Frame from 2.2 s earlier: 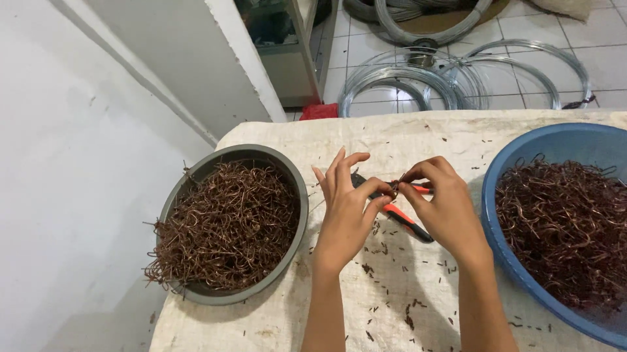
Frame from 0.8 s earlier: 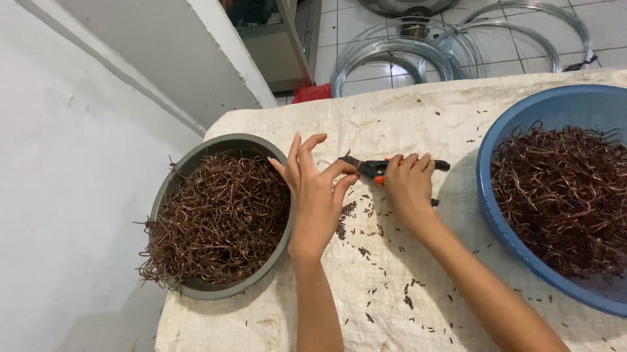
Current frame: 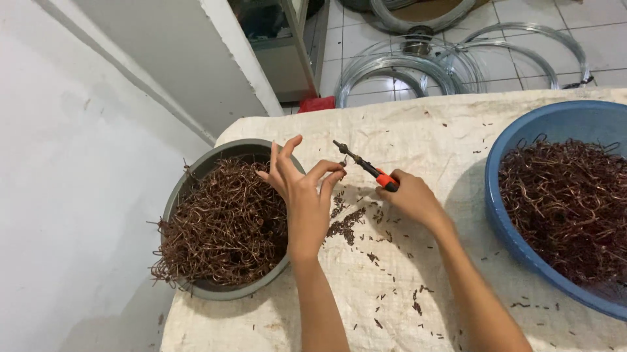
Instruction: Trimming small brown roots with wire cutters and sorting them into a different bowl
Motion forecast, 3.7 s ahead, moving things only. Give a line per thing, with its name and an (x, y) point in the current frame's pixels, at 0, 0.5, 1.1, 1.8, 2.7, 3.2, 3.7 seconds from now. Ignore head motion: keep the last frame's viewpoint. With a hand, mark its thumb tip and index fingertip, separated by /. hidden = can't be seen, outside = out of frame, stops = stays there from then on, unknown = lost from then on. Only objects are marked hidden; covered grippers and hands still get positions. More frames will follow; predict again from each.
black and orange wire cutters: (374, 172) (392, 171) (393, 171) (391, 172) (387, 175) (400, 190) (400, 190)
small bent brown root piece: (344, 163) (340, 149) (365, 158) (363, 159) (346, 161) (370, 169) (442, 169)
left hand: (343, 171)/(342, 177) (345, 161)/(341, 165) (367, 168)/(371, 171) (369, 177)/(371, 176) (350, 169)/(348, 169) (368, 170)/(364, 172) (417, 174)/(415, 157)
right hand: (376, 196)/(388, 188) (396, 193)/(408, 163) (403, 193)/(407, 159) (401, 195)/(404, 164) (390, 192)/(408, 172) (374, 189)/(372, 176) (438, 178)/(440, 169)

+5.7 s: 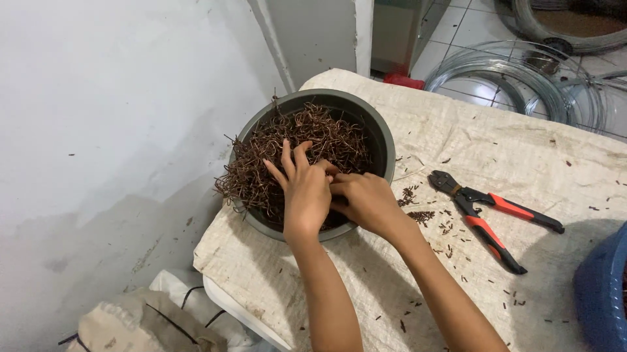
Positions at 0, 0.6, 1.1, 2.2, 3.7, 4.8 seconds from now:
small bent brown root piece: hidden (353, 170) (363, 165) (362, 174) (472, 180) (511, 181)
left hand: (332, 177)/(336, 172) (343, 174)/(344, 170) (360, 179)/(345, 172) (327, 163)/(318, 165) (470, 170)/(467, 179) (507, 190)/(499, 185)
right hand: (332, 205)/(329, 194) (359, 166)/(351, 167) (366, 160)/(357, 166) (368, 166)/(359, 166) (472, 198)/(473, 188) (514, 175)/(516, 175)

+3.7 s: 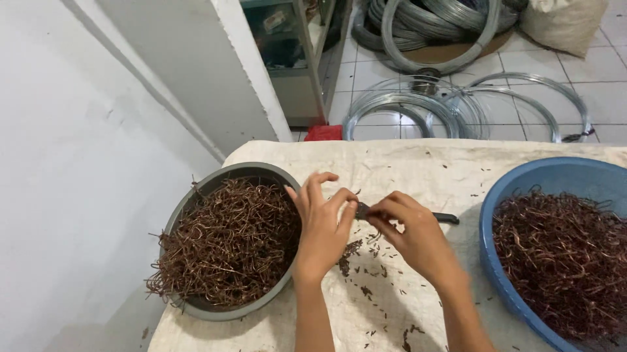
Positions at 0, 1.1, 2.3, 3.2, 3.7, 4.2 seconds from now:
black and orange wire cutters: (400, 217) (400, 217) (393, 194) (398, 215) (400, 208) (402, 209)
small bent brown root piece: (362, 208) (387, 201) (363, 209) (356, 193) (366, 193) (373, 200)
left hand: (355, 202)/(359, 209) (381, 210)/(376, 208) (365, 217)/(359, 212) (357, 201)/(350, 202) (368, 203)/(360, 203) (374, 213)/(367, 211)
right hand: (368, 222)/(366, 214) (392, 194)/(394, 193) (402, 216)/(406, 212) (387, 238)/(391, 222) (401, 229)/(414, 201) (404, 229)/(414, 204)

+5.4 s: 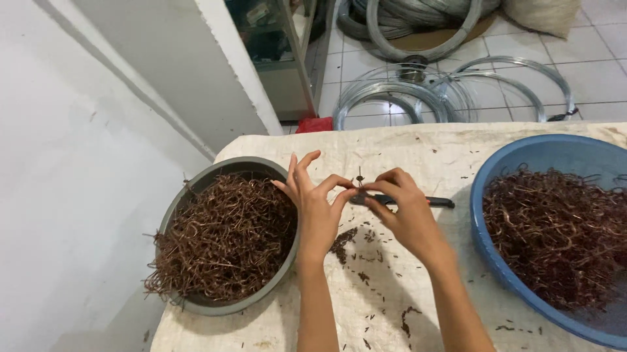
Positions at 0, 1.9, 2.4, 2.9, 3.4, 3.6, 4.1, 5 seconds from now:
small bent brown root piece: hidden hidden hidden hidden hidden hidden (262, 214) (383, 200)
left hand: (360, 191)/(352, 190) (244, 238)/(239, 227) (238, 223)/(236, 220) (250, 214)/(245, 216) (238, 213)/(235, 216) (236, 210)/(235, 212) (235, 211)/(236, 215) (366, 210)/(366, 195)
right hand: (363, 201)/(361, 190) (263, 231)/(265, 224) (259, 223)/(267, 223) (280, 207)/(283, 216) (265, 216)/(276, 222) (262, 212)/(270, 204) (262, 217)/(261, 212) (388, 202)/(387, 197)

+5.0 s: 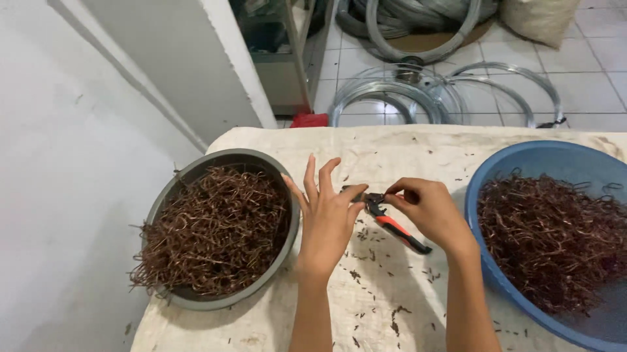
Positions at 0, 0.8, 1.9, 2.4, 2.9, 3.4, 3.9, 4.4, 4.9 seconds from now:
small bent brown root piece: (380, 198) (371, 196) (373, 194) (385, 194) (384, 195) (367, 199) (367, 203) (357, 205) (365, 203)
left hand: (364, 207)/(364, 192) (363, 210)/(357, 211) (371, 203)/(363, 204) (375, 205)/(369, 204) (382, 208)/(378, 211) (370, 211)/(363, 211) (363, 213)/(357, 211) (355, 208)/(348, 209) (362, 210)/(357, 211)
right hand: (385, 200)/(385, 195) (389, 205)/(383, 194) (378, 197)/(379, 194) (391, 197)/(392, 192) (390, 194)/(392, 189) (372, 200)/(375, 197) (378, 210)/(378, 203) (388, 248)/(402, 196) (402, 224)/(413, 195)

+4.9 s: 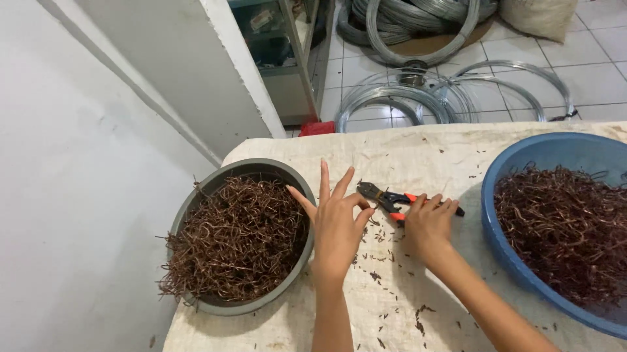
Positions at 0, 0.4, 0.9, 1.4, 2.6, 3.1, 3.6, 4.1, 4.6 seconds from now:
black and orange wire cutters: (400, 205) (393, 198) (381, 188) (392, 190) (396, 198) (389, 201) (387, 203) (390, 198) (393, 195)
small bent brown root piece: (378, 204) (382, 201) (367, 201) (365, 196) (361, 195) (352, 194) (351, 189) (345, 185) (354, 197)
left hand: (376, 211)/(370, 213) (380, 212)/(372, 211) (366, 209)/(360, 208) (365, 204)/(358, 205) (360, 200)/(353, 202) (351, 201)/(341, 203) (358, 205)/(352, 202) (353, 200)/(350, 200) (359, 203)/(353, 199)
right hand: (415, 226)/(425, 197) (407, 215)/(404, 212) (379, 203)/(388, 197) (392, 215)/(392, 210) (408, 218)/(412, 184) (401, 221)/(401, 195) (399, 221)/(401, 207) (406, 220)/(408, 197) (391, 218)/(412, 182)

